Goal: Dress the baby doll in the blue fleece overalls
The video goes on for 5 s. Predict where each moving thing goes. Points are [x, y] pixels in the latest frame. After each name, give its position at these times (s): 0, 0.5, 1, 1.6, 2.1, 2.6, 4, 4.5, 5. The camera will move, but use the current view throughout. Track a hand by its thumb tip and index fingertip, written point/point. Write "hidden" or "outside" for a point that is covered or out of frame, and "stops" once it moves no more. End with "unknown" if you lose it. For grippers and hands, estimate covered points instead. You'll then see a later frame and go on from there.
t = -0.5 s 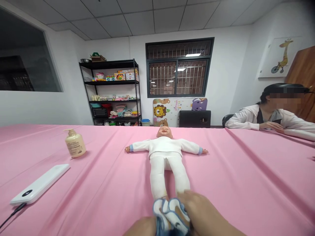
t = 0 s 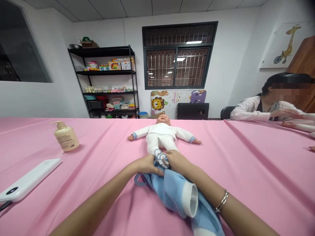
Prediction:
blue fleece overalls: [171, 187] [175, 181] [169, 178] [167, 173] [168, 174] [168, 171] [171, 163] [169, 177] [170, 183]
left hand: [166, 178]/[165, 166] [162, 152]/[159, 153] [158, 150]/[156, 145] [160, 152]/[158, 152] [156, 146]/[156, 147] [154, 145]/[151, 140] [175, 150]/[170, 132] [174, 167]/[175, 169] [179, 162]/[182, 168]
right hand: [164, 164]/[162, 161] [166, 160]/[161, 157] [169, 165]/[160, 152] [170, 154]/[163, 147] [169, 161]/[160, 152] [169, 158]/[163, 150] [178, 152]/[172, 146] [175, 151]/[178, 151] [172, 139]/[174, 130]

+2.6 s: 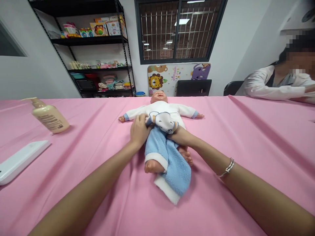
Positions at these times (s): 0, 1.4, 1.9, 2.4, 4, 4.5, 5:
blue fleece overalls: [166, 148] [172, 140] [169, 155] [171, 161] [171, 135] [165, 132] [167, 137]
left hand: [151, 123]/[147, 118] [176, 125]/[170, 104] [175, 145]/[176, 146] [182, 138]/[183, 144] [175, 119]/[176, 118] unknown
right hand: [168, 135]/[161, 128] [181, 127]/[173, 121] [176, 127]/[178, 128] [173, 113]/[174, 104] [180, 122]/[176, 122] [180, 129]/[179, 120] [180, 127]/[178, 125]

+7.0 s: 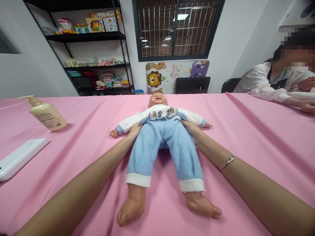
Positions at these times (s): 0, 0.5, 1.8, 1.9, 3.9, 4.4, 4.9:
blue fleece overalls: [164, 138] [168, 140] [166, 135] [167, 139] [170, 147] [164, 148] [169, 146]
baby doll: [163, 130] [166, 132] [164, 128] [165, 131] [167, 135] [164, 137] [167, 135]
left hand: [151, 121]/[148, 124] [151, 122]/[153, 122] [149, 131]/[148, 129] unknown
right hand: [175, 119]/[172, 117] [182, 118]/[178, 116] [180, 115]/[176, 115] [181, 115]/[177, 116] [132, 111]/[144, 120] [129, 103]/[132, 109] [143, 107]/[151, 111]

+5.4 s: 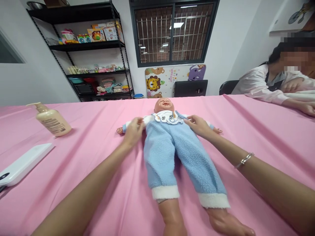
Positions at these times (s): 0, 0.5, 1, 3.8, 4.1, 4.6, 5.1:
left hand: [142, 123]/[144, 121] [147, 114]/[147, 115] [183, 117]/[187, 112] [162, 111]/[156, 121] [155, 111]/[152, 119] [151, 123]/[150, 130] [150, 127]/[147, 130]
right hand: [184, 120]/[186, 120] [189, 122]/[192, 126] [198, 125]/[204, 115] [187, 112]/[181, 113] [190, 114]/[185, 116] [187, 122]/[188, 129] [188, 121]/[193, 124]

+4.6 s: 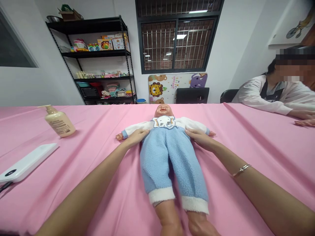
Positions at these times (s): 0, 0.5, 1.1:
right hand: [185, 129]/[186, 135] [186, 128]/[191, 131] [152, 204]/[157, 205]

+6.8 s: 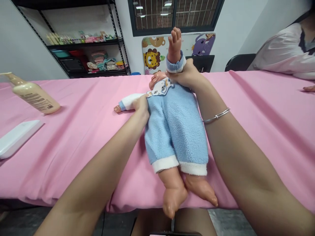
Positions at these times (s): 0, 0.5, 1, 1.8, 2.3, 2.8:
blue fleece overalls: [172, 123] [163, 119] stops
baby doll: [170, 114] [161, 110] stops
left hand: [149, 94]/[145, 97] [131, 92]/[122, 96] [104, 90]/[98, 96] [104, 100]/[104, 98] [106, 102]/[104, 98] [107, 104]/[104, 98]
right hand: [165, 73]/[175, 63] [194, 80]/[198, 83] [206, 87]/[218, 92] [210, 90]/[210, 87] [206, 91]/[206, 88] [211, 89]/[210, 91]

